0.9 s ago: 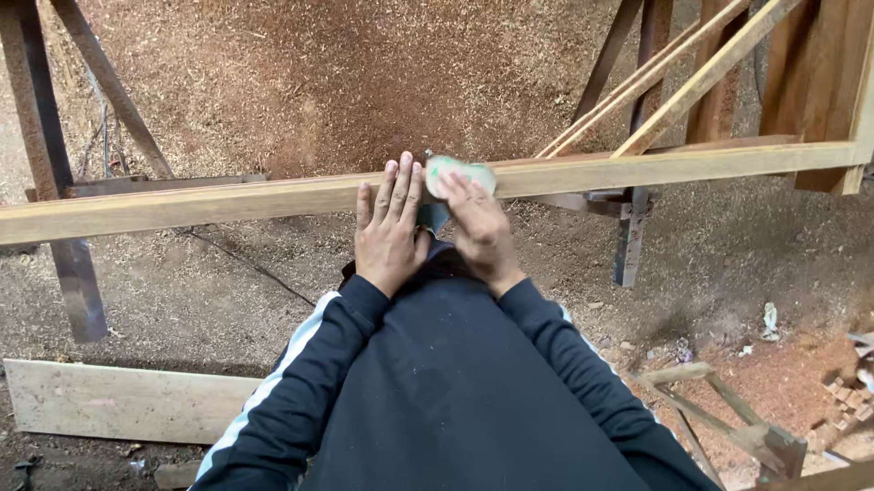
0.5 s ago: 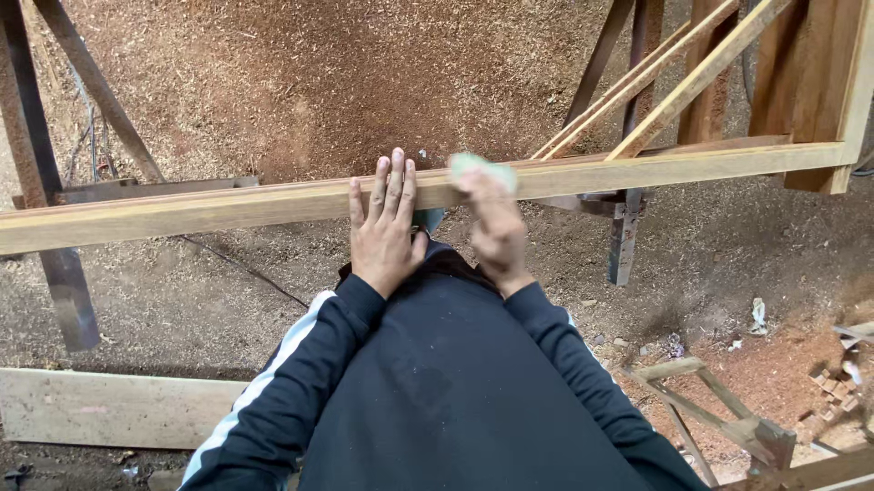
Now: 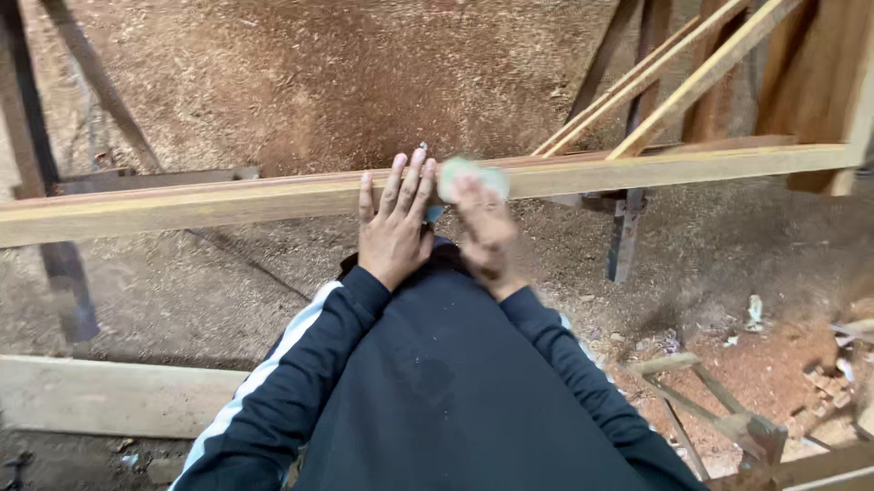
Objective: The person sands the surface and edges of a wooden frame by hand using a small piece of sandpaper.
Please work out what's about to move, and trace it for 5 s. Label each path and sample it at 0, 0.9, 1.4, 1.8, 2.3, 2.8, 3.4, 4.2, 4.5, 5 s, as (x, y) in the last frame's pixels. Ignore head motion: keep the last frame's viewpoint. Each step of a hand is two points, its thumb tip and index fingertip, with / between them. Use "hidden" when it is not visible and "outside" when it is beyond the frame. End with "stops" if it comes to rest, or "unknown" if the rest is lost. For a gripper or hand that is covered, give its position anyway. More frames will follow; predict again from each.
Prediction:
small green sandpaper piece: (472, 179) (466, 174) (477, 169) (483, 166) (461, 166) (401, 169) (281, 175) (258, 175) (256, 172) (235, 171)
left hand: (427, 229)/(428, 163) (431, 225)/(425, 154) (409, 226)/(402, 160) (399, 225)/(383, 158) (386, 227)/(360, 161) (368, 230)/(345, 165) (253, 243)/(220, 173) (243, 237)/(208, 166) (248, 236)/(212, 165) (229, 239)/(174, 173)
right hand: (471, 225)/(461, 189) (448, 188)/(452, 180) (461, 172)/(461, 165) (469, 169)/(467, 168) (442, 172)/(445, 170) (385, 177)/(387, 174) (267, 185)/(270, 179) (243, 184)/(246, 176) (244, 179)/(247, 169) (225, 180)/(226, 173)

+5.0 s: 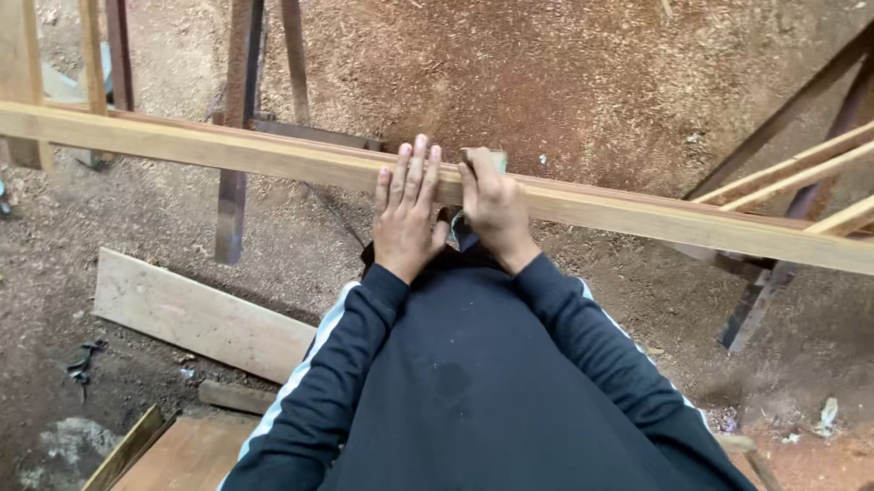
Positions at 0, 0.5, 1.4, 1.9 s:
small green sandpaper piece: (485, 161) (455, 157) (429, 158) (402, 155)
left hand: (438, 218)/(433, 149) (374, 211)/(366, 138) (327, 204)/(319, 134) (326, 204)/(318, 135)
right hand: (474, 167)/(475, 160) (441, 159)/(443, 157) (414, 157)/(416, 154) (385, 156)/(387, 153)

